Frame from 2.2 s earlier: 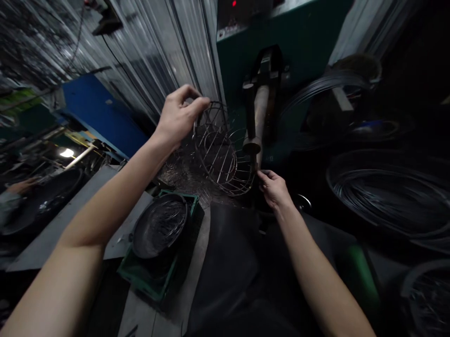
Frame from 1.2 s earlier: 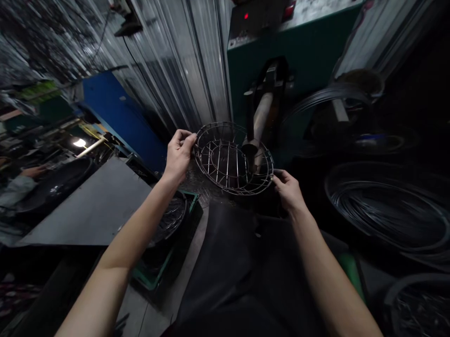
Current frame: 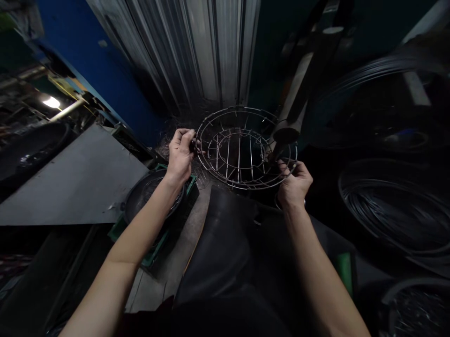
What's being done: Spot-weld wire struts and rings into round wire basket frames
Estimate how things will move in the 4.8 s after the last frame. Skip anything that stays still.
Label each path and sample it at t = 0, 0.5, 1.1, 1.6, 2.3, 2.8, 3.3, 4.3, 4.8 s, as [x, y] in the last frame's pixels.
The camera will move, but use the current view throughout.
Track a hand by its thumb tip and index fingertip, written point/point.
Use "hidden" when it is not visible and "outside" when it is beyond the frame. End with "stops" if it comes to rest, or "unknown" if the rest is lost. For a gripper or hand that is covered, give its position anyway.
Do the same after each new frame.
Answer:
round wire basket with grid base: [244, 149] [244, 149] [230, 176] [175, 239] [224, 265] [222, 252] [224, 249] [225, 258] [179, 78]
left hand: [193, 127]/[189, 135] [198, 121]/[195, 129] [224, 132]/[212, 134] [182, 212]/[179, 208] [220, 259]/[228, 257] [225, 260]/[235, 259] [234, 263]/[241, 262] [214, 255]/[215, 256] [175, 63]/[175, 52]
right hand: [280, 161]/[282, 164] [324, 194]/[324, 191] [321, 233]/[315, 223] [195, 229]/[198, 217] [237, 236]/[242, 238] [232, 244]/[234, 248] [242, 246]/[243, 248] unknown

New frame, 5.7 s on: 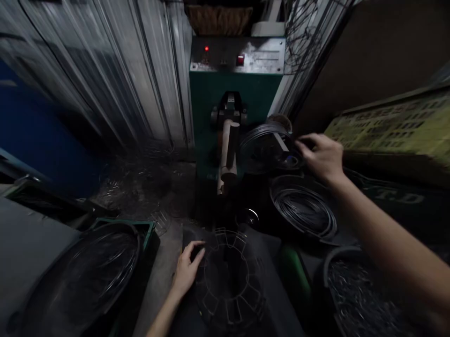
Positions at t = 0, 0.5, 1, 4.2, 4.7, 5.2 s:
large wire ring: hidden hidden [238, 270] [229, 283] stops
round wire grid insert: hidden hidden hidden hidden [94, 271] [225, 283]
left hand: [202, 250]/[203, 246] [201, 248]/[202, 245] [180, 248]/[190, 241] [96, 268]/[89, 274] [73, 257]/[71, 258] [191, 266]/[187, 271]

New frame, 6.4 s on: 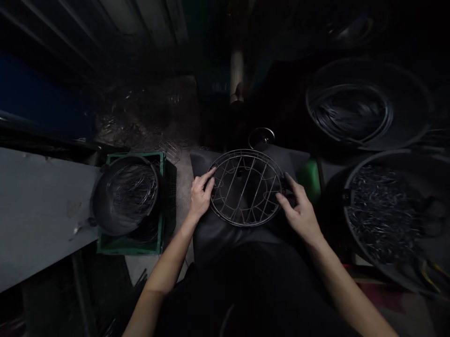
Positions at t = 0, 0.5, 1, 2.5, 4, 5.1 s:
round wire basket frame with radial struts: [245, 190] [247, 191] [240, 174] [255, 174] [245, 133] [242, 107]
large wire ring: [245, 188] [247, 189] [241, 163] [255, 165] [244, 126] [241, 100]
round wire grid insert: [245, 188] [247, 190] [240, 170] [254, 170] [245, 131] [242, 106]
small bent wire strut: hidden hidden hidden hidden [247, 137] [244, 116]
left hand: [213, 179]/[213, 168] [210, 184]/[208, 170] [213, 194]/[208, 181] [235, 180]/[245, 153] [222, 150]/[235, 126] [222, 129]/[231, 109]
right hand: [277, 194]/[284, 174] [275, 200]/[288, 172] [277, 182]/[279, 149] [396, 186]/[404, 199] [248, 142]/[248, 141] [244, 123]/[244, 122]

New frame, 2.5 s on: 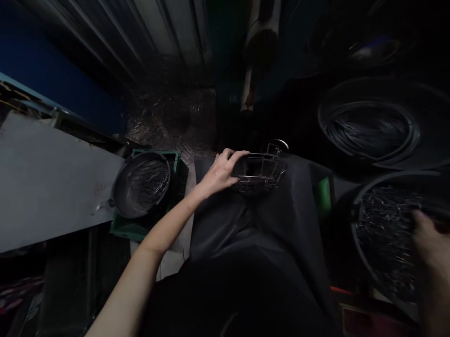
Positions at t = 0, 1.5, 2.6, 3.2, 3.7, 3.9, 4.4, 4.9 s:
round wire basket frame with radial struts: [256, 172] [249, 134] [249, 112] [248, 108] [248, 108] [248, 110] [249, 108] [247, 112]
large wire ring: [256, 163] [249, 128] [248, 106] [247, 103] [247, 102] [247, 105] stops
round wire grid insert: [256, 168] [249, 133] [249, 112] [249, 109] [249, 108] [249, 110] stops
small bent wire strut: hidden [251, 138] [250, 120] stops
left hand: [237, 176]/[249, 152] [229, 148]/[241, 128] [231, 131]/[240, 114] [230, 129]/[239, 110] [231, 127]/[241, 111] [231, 128]/[241, 112] [232, 125]/[241, 110] [233, 127]/[242, 108]
right hand: [411, 202]/[421, 217] [250, 142]/[252, 142] [250, 126]/[250, 125] stops

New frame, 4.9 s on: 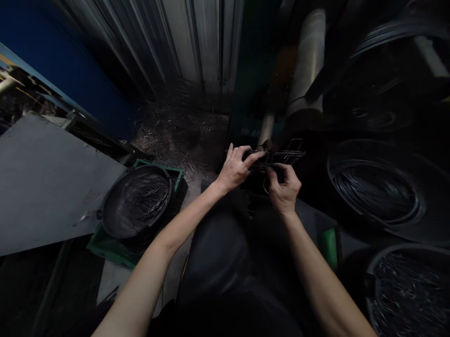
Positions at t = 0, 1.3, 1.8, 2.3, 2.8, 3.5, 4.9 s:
round wire basket frame with radial struts: [269, 159] [271, 159] [263, 159] [263, 180] [265, 183] [268, 178] [267, 167]
large wire ring: [269, 154] [273, 154] [264, 152] [265, 171] [268, 174] [270, 169] [267, 160]
round wire grid insert: [269, 157] [272, 158] [263, 157] [263, 178] [266, 181] [268, 176] [267, 165]
small bent wire strut: hidden hidden hidden hidden [315, 245] [288, 181] [269, 167]
left hand: [249, 166]/[263, 152] [246, 166]/[259, 151] [240, 168]/[229, 150] [235, 186]/[241, 164] [243, 187]/[255, 165] [248, 182]/[263, 163] [246, 173]/[261, 159]

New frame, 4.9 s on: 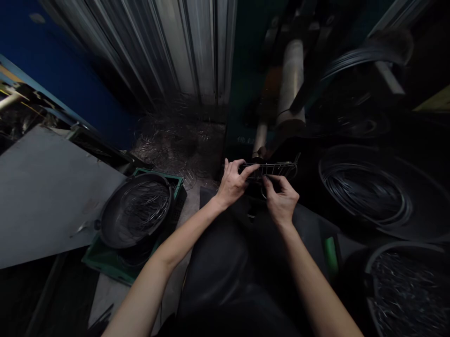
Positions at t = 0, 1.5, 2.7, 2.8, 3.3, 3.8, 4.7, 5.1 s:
small bent wire strut: hidden hidden hidden hidden [276, 181] [266, 176] [264, 167] [265, 164]
left hand: [243, 179]/[257, 165] [249, 171]/[254, 158] [232, 186]/[237, 166] [234, 187]/[243, 167] [242, 187]/[259, 170] [240, 185]/[257, 168] [243, 176]/[257, 161] [245, 173]/[258, 158]
right hand: [265, 178]/[264, 178] [264, 174]/[263, 173] [402, 287]/[404, 287] [409, 284]/[409, 286] [277, 185]/[276, 187] [266, 178]/[265, 181] [265, 170]/[265, 172] [265, 168]/[265, 169]

